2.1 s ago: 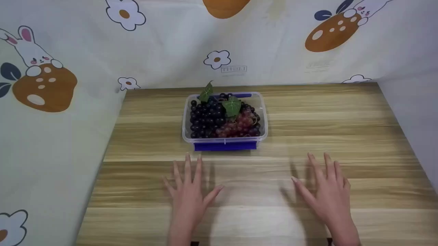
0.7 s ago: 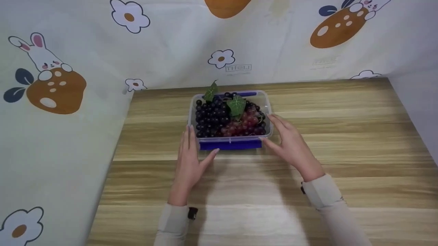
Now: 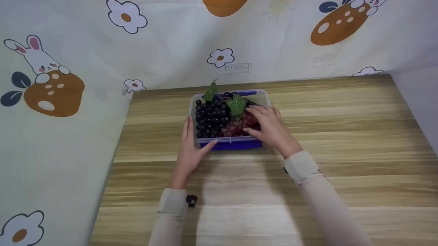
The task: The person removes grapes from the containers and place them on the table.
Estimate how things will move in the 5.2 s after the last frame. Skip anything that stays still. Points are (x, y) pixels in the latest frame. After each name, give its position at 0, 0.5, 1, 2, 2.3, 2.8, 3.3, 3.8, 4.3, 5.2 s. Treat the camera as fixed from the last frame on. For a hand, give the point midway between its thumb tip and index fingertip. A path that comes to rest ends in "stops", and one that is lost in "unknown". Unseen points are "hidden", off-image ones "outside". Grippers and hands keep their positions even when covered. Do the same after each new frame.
small light red grape bunch: (242, 124) (240, 124) (237, 124) (238, 124) (240, 123) (250, 114) (270, 105) (288, 101) (296, 107) (291, 115)
right hand: (243, 121) (239, 122) (237, 119) (242, 116) (244, 117) (252, 111) (272, 103) (290, 100) (298, 106) (294, 117)

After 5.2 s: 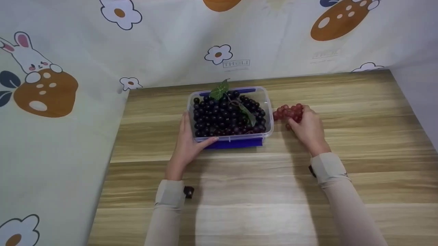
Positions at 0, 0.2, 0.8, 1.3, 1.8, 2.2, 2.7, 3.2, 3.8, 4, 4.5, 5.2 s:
right hand: (293, 114) (294, 115) (296, 115) (282, 109) (248, 125) (241, 128) (239, 128) (238, 126) (236, 127) (236, 126) (236, 128) (235, 125)

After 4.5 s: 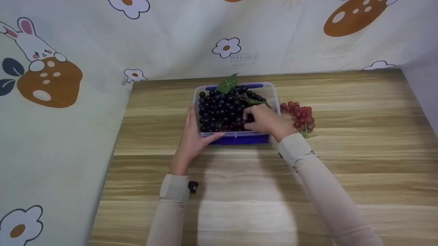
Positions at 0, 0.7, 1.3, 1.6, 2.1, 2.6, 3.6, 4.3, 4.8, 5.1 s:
dark red grape bunch: (238, 125) (242, 125) (247, 124) (249, 122) (250, 122) (256, 118) (274, 109) (289, 99) (307, 92) (320, 94)
right hand: (242, 124) (241, 121) (245, 113) (245, 110) (247, 106) (254, 98) (273, 85) (293, 67) (314, 57) (325, 58)

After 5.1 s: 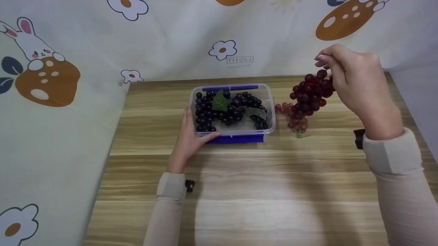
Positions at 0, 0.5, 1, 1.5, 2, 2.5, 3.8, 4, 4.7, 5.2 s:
dark red grape bunch: (311, 94) (327, 98) (338, 104) (347, 113) (351, 119) (351, 126) (336, 121) stops
right hand: (317, 60) (337, 65) (355, 71) (365, 82) (368, 92) (363, 97) (337, 109) (336, 109) (319, 102) (299, 99)

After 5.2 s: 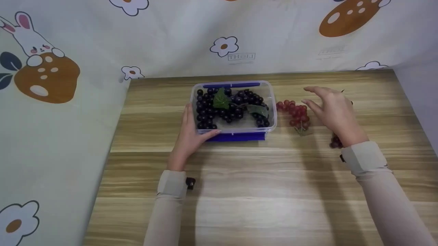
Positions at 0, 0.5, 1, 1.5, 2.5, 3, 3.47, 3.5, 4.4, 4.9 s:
right hand: (302, 96) (281, 96) (264, 96) (249, 102) (230, 107) (225, 107) stops

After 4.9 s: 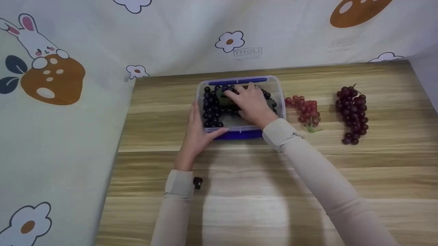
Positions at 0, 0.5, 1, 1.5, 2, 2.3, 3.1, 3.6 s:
large black grape bunch with leaves: (227, 101) (227, 94) (227, 87) (231, 79) (238, 72) (245, 68) (279, 66) (296, 82)
right hand: (229, 103) (230, 95) (231, 88) (239, 82) (245, 76) (252, 72) (290, 72) (310, 87)

